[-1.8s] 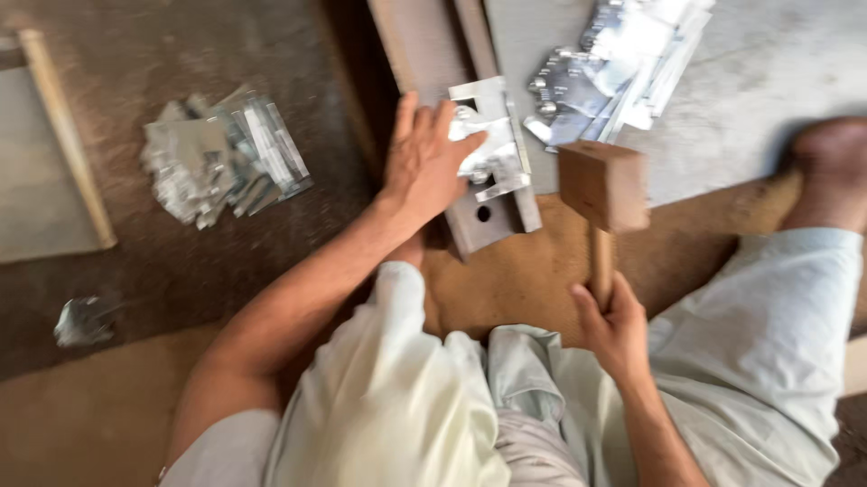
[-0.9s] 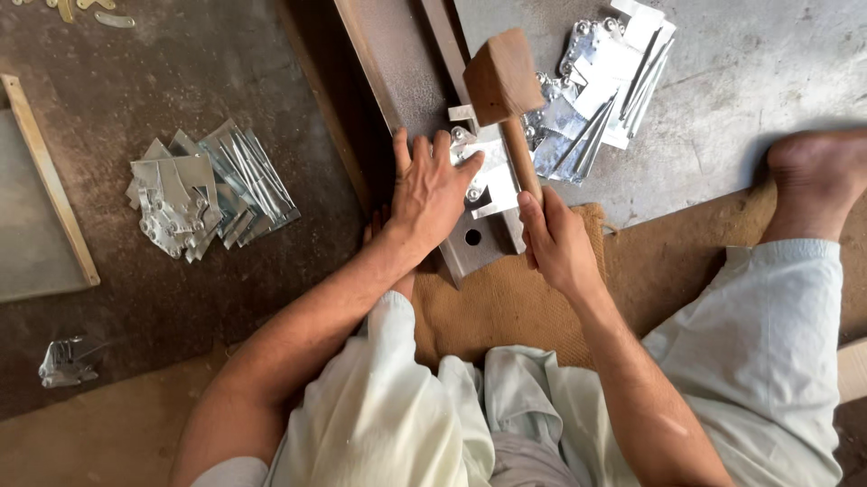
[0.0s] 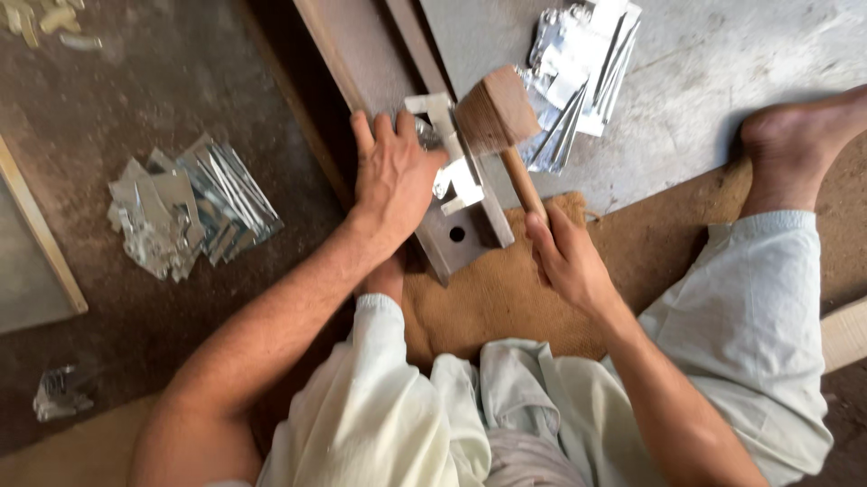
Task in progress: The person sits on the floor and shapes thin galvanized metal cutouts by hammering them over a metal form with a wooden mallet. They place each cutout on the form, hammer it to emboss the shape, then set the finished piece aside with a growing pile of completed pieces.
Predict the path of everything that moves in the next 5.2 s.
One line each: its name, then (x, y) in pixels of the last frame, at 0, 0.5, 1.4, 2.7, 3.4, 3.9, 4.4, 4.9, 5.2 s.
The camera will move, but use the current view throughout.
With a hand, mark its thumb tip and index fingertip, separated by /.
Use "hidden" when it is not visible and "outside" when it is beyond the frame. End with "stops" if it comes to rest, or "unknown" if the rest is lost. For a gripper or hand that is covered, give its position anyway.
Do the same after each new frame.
wooden mallet: (501, 129) (512, 182) (526, 112) (516, 190) (533, 125) (557, 168) (526, 180) (499, 131) (537, 126)
galvanized metal cutout: (444, 153) (445, 154) (445, 163) stops
left hand: (424, 166)/(431, 173) (434, 171)/(434, 167) (429, 178)/(439, 171) (424, 206)/(440, 169) (426, 209)/(440, 163) (425, 206)/(438, 165) (420, 196)/(441, 168) (435, 187)/(443, 167) (434, 180)/(447, 166)
right hand: (531, 225)/(535, 246) (542, 265)/(546, 284) (533, 212)/(532, 235) (540, 270)/(534, 286) (529, 217)/(516, 229) (552, 256)/(541, 274) (541, 265)/(537, 287) (525, 230)/(525, 248) (542, 230)/(538, 250)

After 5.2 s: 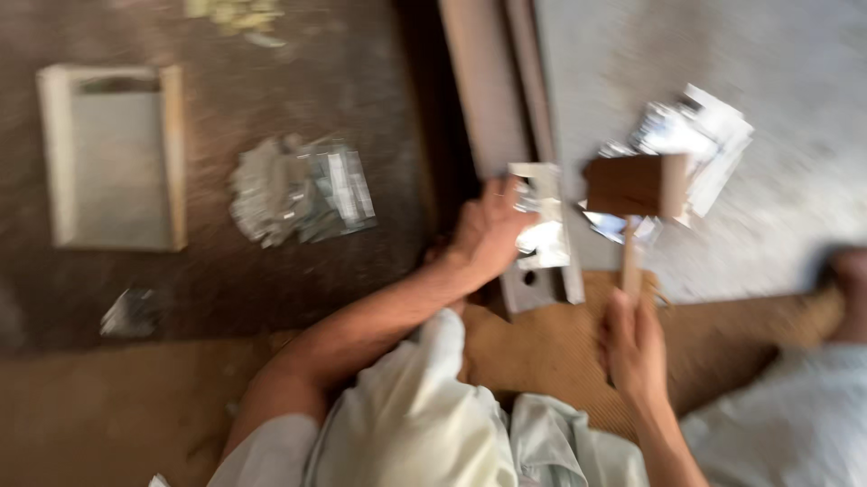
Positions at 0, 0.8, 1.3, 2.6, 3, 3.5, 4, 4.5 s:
wooden mallet: (634, 203) (576, 291) (579, 286) (622, 351) (615, 348) (648, 300) (659, 279) (706, 240)
galvanized metal cutout: (538, 216) (275, 173) (285, 175) (267, 193) stops
galvanized metal cutout: hidden hidden hidden (630, 197) (636, 189) (573, 199) (546, 198) (544, 212)
galvanized metal cutout: hidden hidden hidden hidden hidden (648, 197) (609, 213) (714, 205)
left hand: (517, 226)/(532, 217) (310, 191)/(257, 168) (327, 190)/(238, 134) (589, 187)/(627, 156) (585, 207)/(643, 149) (564, 183)/(566, 168) (522, 186)/(536, 186) (511, 220)/(539, 201)
right hand: (615, 299)/(605, 317) (572, 364)/(586, 385) (573, 357)/(585, 378) (603, 438)/(619, 456) (611, 428)/(634, 437) outside (626, 368)/(627, 385) (633, 308)/(634, 326)

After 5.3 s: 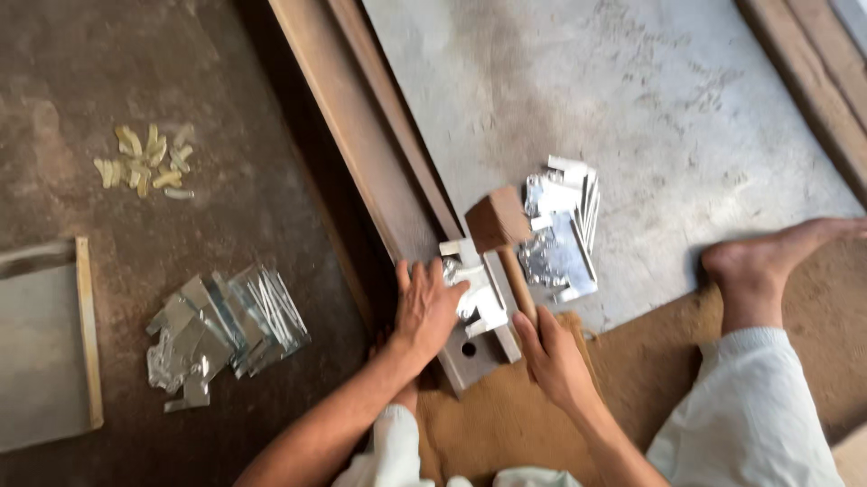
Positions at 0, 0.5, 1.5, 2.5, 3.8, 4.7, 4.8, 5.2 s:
wooden mallet: (503, 234) (537, 274) (532, 304) (508, 260) (575, 275) (558, 317) (525, 301) (531, 261)
left hand: (456, 305)/(463, 287) (444, 302)/(451, 295) (440, 313)/(456, 296) (441, 313)/(458, 291) (447, 305)/(456, 297) stops
right hand: (516, 324)/(521, 335) (538, 347)/(544, 364) (553, 384)/(560, 406) (535, 334)/(537, 349) (555, 351)/(552, 376) (557, 387)/(557, 403) (548, 383)/(550, 400) (537, 333)/(543, 341)

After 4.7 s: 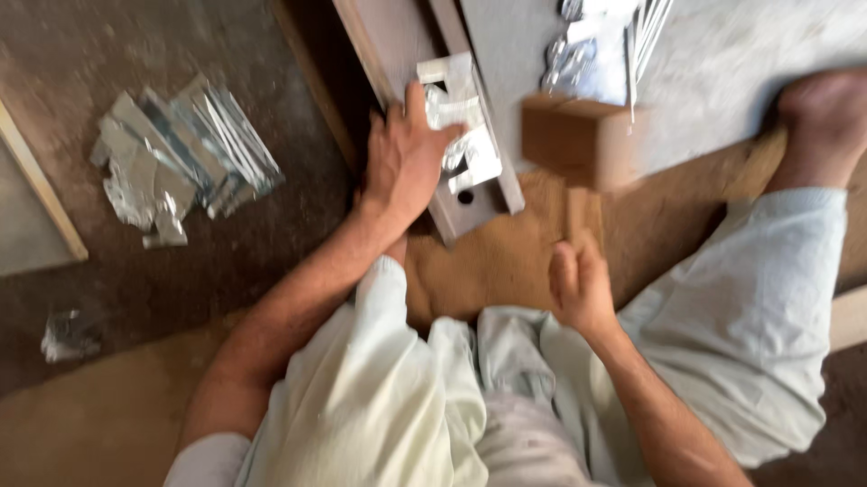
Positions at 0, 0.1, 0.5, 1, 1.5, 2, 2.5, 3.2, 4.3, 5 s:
wooden mallet: (580, 160) (542, 137) (561, 82) (713, 11) outside (575, 19) (530, 25) (562, 97) (573, 60) (522, 64)
galvanized metal cutout: (459, 123) (459, 120) (462, 123) (143, 141) (136, 175) stops
galvanized metal cutout: (593, 68) (593, 68) (593, 68) (593, 68) (581, 78) (479, 118) (482, 119) (453, 109) stops
left hand: (441, 134)/(457, 120) (448, 136)/(456, 126) (442, 140)/(461, 128) (195, 190)/(152, 148) (350, 134)/(328, 82) (456, 145)/(486, 110) (453, 152)/(479, 118) (432, 129)/(453, 114) (441, 129)/(456, 115) (441, 114)/(458, 101)
right hand: (562, 239)/(558, 254) (552, 234)/(550, 251) (551, 178)/(556, 187) (639, 138)/(660, 143) (620, 103)/(646, 107) (525, 138)/(542, 145) (521, 156)/(528, 171) (550, 195)/(550, 216) (567, 164)/(558, 194) (543, 173)/(541, 201)

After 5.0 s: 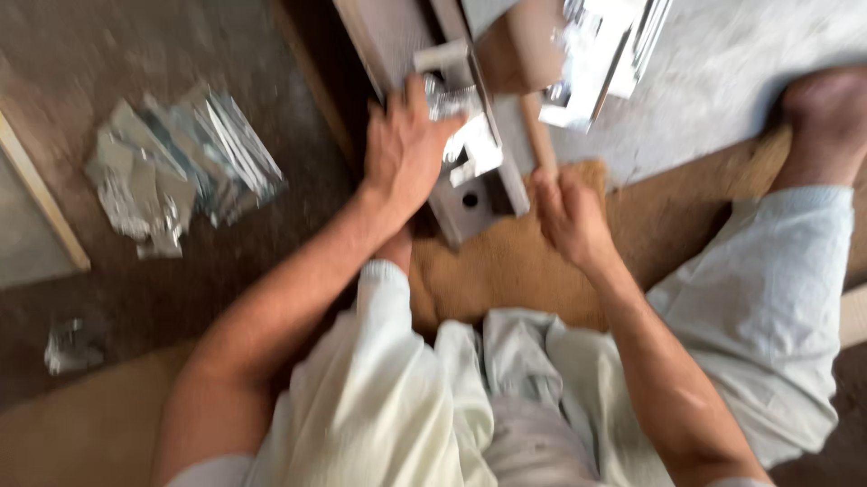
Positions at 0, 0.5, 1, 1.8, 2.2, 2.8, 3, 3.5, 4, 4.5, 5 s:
wooden mallet: (524, 68) (589, 144) (604, 80) (608, 90) (575, 152) (531, 80) (608, 66) (606, 128) (561, 148) (520, 94) (567, 105)
galvanized metal cutout: (461, 114) (457, 115) (457, 117) (458, 116) (459, 117) (458, 116) (460, 115) (458, 113) (398, 113) (383, 159) (193, 132)
left hand: (443, 119)/(460, 105) (437, 134)/(455, 116) (440, 130)/(459, 116) (437, 136)/(456, 120) (434, 129)/(463, 111) (440, 132)/(461, 115) (439, 133)/(459, 118) (444, 136)/(459, 120) (392, 115)/(366, 123) (375, 156)/(364, 157) (384, 190)/(374, 168)
right hand: (547, 176)/(546, 204) (569, 228)/(563, 249) (575, 187)/(565, 213) (592, 196)/(574, 223) (561, 243)/(558, 269) (557, 186)/(553, 217) (560, 172)/(555, 203) (571, 216)/(567, 242) (576, 235)/(564, 254) (508, 210)/(516, 232) (552, 209)/(563, 223)

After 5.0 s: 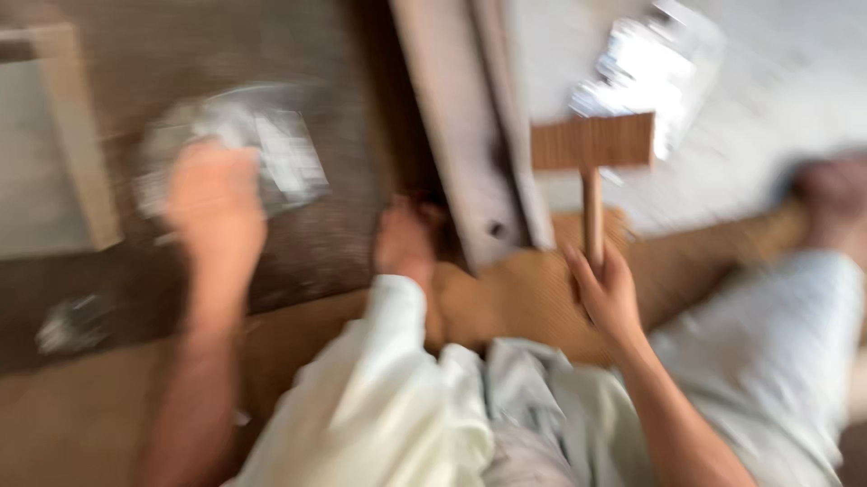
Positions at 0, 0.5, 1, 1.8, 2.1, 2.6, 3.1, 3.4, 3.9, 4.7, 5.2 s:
wooden mallet: (592, 158) (727, 72) (590, 80) (580, 175) (569, 181) (574, 128) (606, 107) (605, 142) (639, 179) (606, 113) (566, 133)
galvanized metal cutout: (244, 135) (162, 183) (162, 183) (162, 183) (162, 183) (162, 183) (162, 183) (162, 183) (162, 183) (162, 183) hidden
galvanized metal cutout: (616, 106) (589, 117) (498, 150) (496, 146) (496, 145) (495, 147) (497, 146) (498, 146) stops
left hand: (408, 213)/(402, 192) (303, 146)/(303, 122) (463, 167)/(493, 157) (481, 158)/(493, 148) (469, 167)/(491, 151) (478, 164)/(487, 153) (485, 166)/(490, 154) (483, 167)/(483, 153) (472, 162)/(497, 152) (478, 156)/(487, 147) (472, 149)/(484, 141)
right hand: (568, 251)/(577, 266) (604, 166)/(628, 166) (555, 194)/(562, 196) (581, 258)/(575, 277) (575, 265)/(571, 293) (576, 215)/(569, 233) (585, 194)/(580, 224) (586, 221)/(583, 249) (608, 253)/(591, 281) (587, 207)/(570, 226) (559, 221)/(545, 231)

